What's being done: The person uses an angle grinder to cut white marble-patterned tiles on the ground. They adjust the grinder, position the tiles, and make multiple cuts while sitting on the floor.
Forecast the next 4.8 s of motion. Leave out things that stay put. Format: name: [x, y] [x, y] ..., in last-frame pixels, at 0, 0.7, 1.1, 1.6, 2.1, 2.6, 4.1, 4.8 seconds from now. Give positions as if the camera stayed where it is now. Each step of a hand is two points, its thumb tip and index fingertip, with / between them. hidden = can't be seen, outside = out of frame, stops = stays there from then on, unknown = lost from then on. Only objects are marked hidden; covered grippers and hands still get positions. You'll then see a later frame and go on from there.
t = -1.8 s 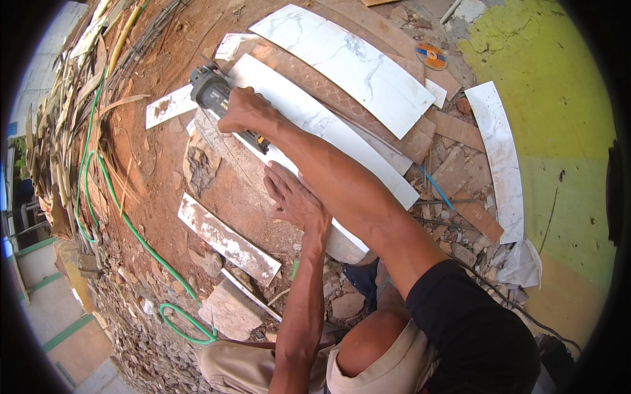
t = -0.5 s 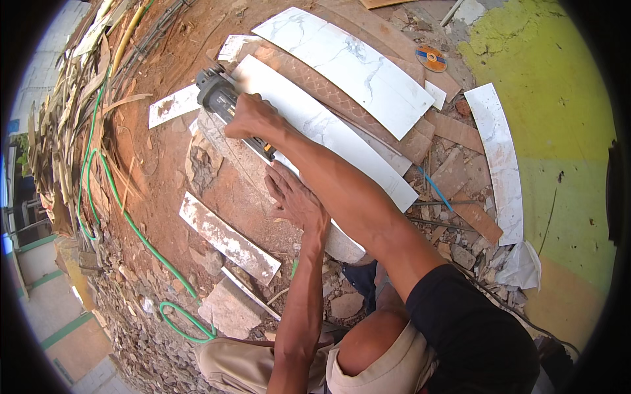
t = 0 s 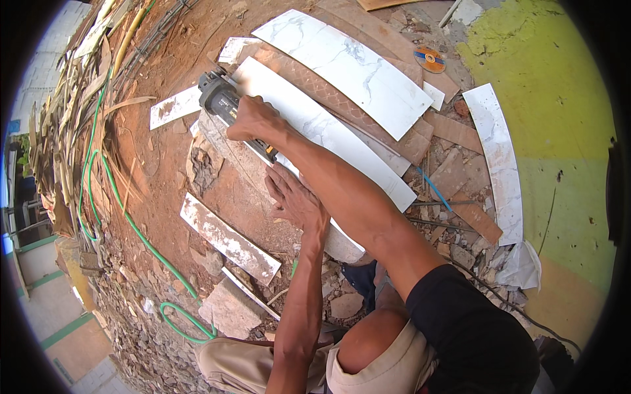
angle grinder: [230, 109] [230, 109] [230, 110] [233, 111] [235, 114] [236, 114] [242, 121] [247, 122]
right hand: [246, 132]/[249, 125] [245, 131]/[248, 123] [245, 131]/[249, 121] [249, 134]/[253, 125] [251, 136]/[256, 126] [254, 139]/[257, 130] [260, 144]/[265, 132] [265, 148]/[268, 138]

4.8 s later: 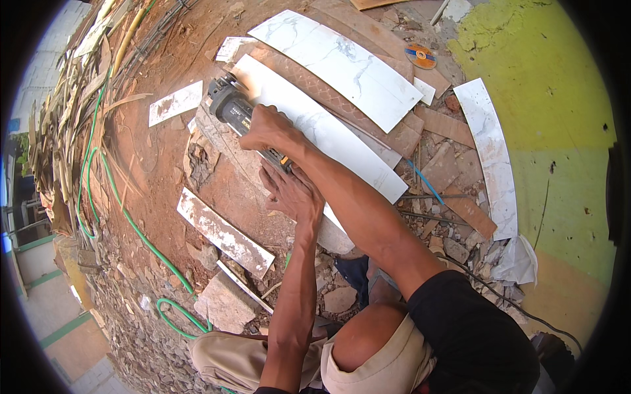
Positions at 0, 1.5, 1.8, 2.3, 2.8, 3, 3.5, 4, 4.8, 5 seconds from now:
angle grinder: [241, 117] [235, 112] [233, 112] [233, 112] [238, 117] [240, 118] [243, 122] [249, 127] [253, 130] [254, 132]
left hand: [296, 167]/[271, 159] [302, 169]/[273, 160] [307, 169]/[272, 160] [309, 170]/[272, 160] [307, 168]/[275, 160] [305, 168]/[272, 159] [307, 168]/[272, 157] [303, 180]/[270, 160] stops
right hand: [258, 142]/[261, 133] [251, 136]/[256, 128] [248, 134]/[253, 125] [248, 132]/[252, 125] [254, 140]/[258, 130] [257, 141]/[261, 132] [262, 146]/[266, 138] [267, 152]/[273, 144] [272, 156]/[277, 149] [274, 158]/[279, 151]

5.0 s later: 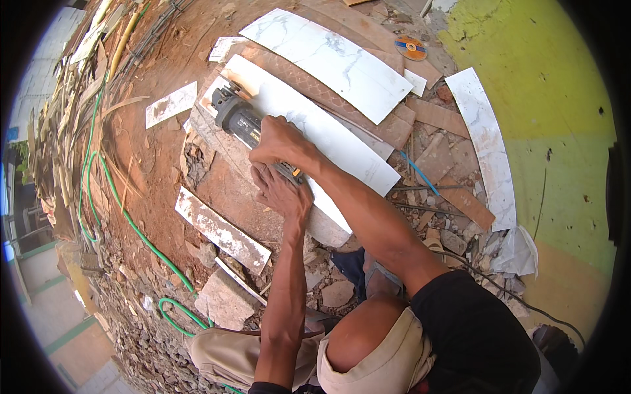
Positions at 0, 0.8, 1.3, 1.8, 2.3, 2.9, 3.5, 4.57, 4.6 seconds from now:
angle grinder: [247, 128] [240, 121] [241, 120] [246, 126] [251, 129] [255, 135] [261, 139] [249, 130] [248, 129]
left hand: [299, 170]/[266, 158] [292, 168]/[263, 154] [292, 168]/[264, 153] [298, 173]/[265, 156] [302, 172]/[268, 156] [296, 176]/[269, 156] [293, 169]/[273, 157] [284, 173]/[265, 156] [284, 172]/[265, 155]
right hand: [268, 153]/[273, 146] [259, 143]/[263, 137] [259, 143]/[264, 134] [266, 150]/[270, 143] [264, 155]/[274, 146] [261, 158]/[279, 152] [279, 165]/[287, 159] [268, 153]/[273, 147] [268, 152]/[273, 146]

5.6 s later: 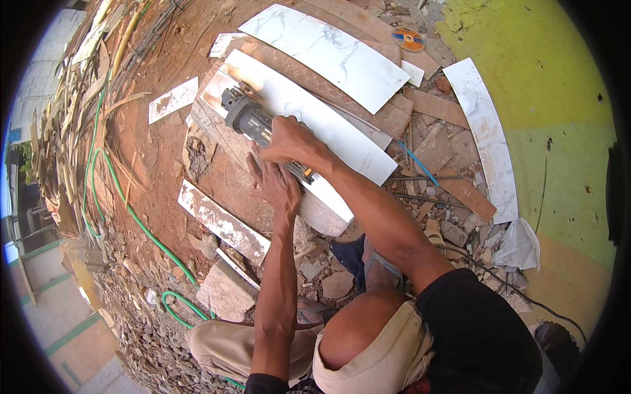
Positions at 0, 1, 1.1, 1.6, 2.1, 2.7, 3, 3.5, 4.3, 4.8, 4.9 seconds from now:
angle grinder: [256, 129] [264, 136] [265, 136] [269, 139] [273, 142] [274, 144] [265, 134] [261, 131] [272, 139] [276, 144] [276, 145]
right hand: [275, 153]/[281, 144] [277, 162]/[291, 153] [280, 163]/[292, 154] [289, 164]/[301, 159] [292, 168]/[303, 160] [293, 171]/[305, 160] [278, 160]/[293, 153] [262, 155]/[285, 150] [290, 165]/[301, 159] [294, 170]/[304, 162] [294, 171]/[305, 163]

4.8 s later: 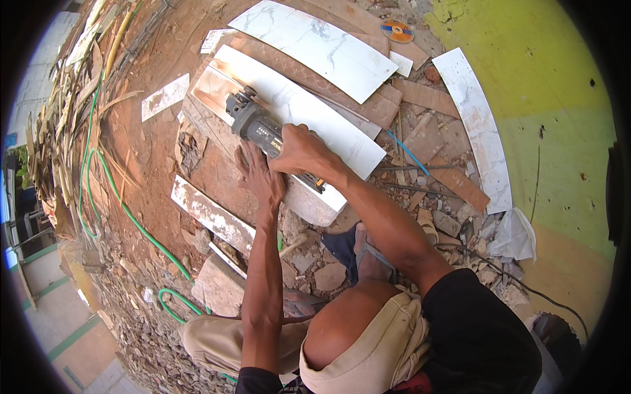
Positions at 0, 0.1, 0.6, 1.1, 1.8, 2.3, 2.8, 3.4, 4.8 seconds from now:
angle grinder: [264, 136] [265, 136] [270, 139] [274, 142] [279, 147] [283, 150] [284, 152] [266, 136] [276, 144]
right hand: [283, 161]/[293, 153] [283, 162]/[294, 154] [288, 168]/[300, 158] [292, 170]/[303, 157] [301, 175]/[310, 164] [304, 179]/[313, 166] [304, 180]/[314, 165] [284, 162]/[293, 155] [296, 169]/[305, 161]

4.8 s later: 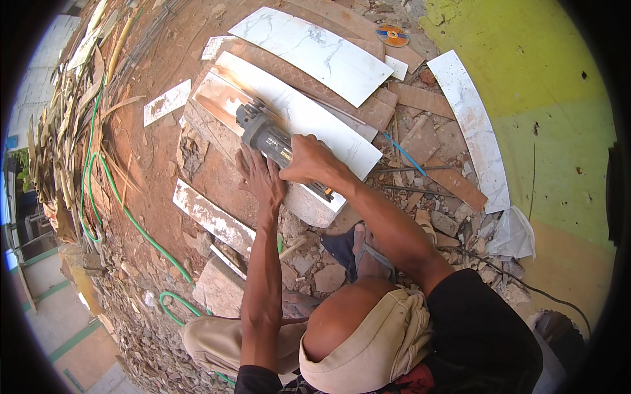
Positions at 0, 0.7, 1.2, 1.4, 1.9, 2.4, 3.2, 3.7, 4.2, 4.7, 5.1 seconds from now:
angle grinder: [275, 147] [282, 153] [287, 157] [289, 158] [293, 162] [297, 165] [303, 170] [306, 173] [310, 176] [314, 178] [320, 181]
right hand: [295, 171]/[304, 164] [304, 178]/[312, 169] [306, 183]/[315, 167] [309, 183]/[317, 169] [311, 189]/[321, 172] [315, 192]/[325, 173] [319, 196]/[330, 175] [322, 199]/[333, 175] [326, 202]/[338, 179] [329, 205]/[341, 182] [335, 206]/[346, 185]

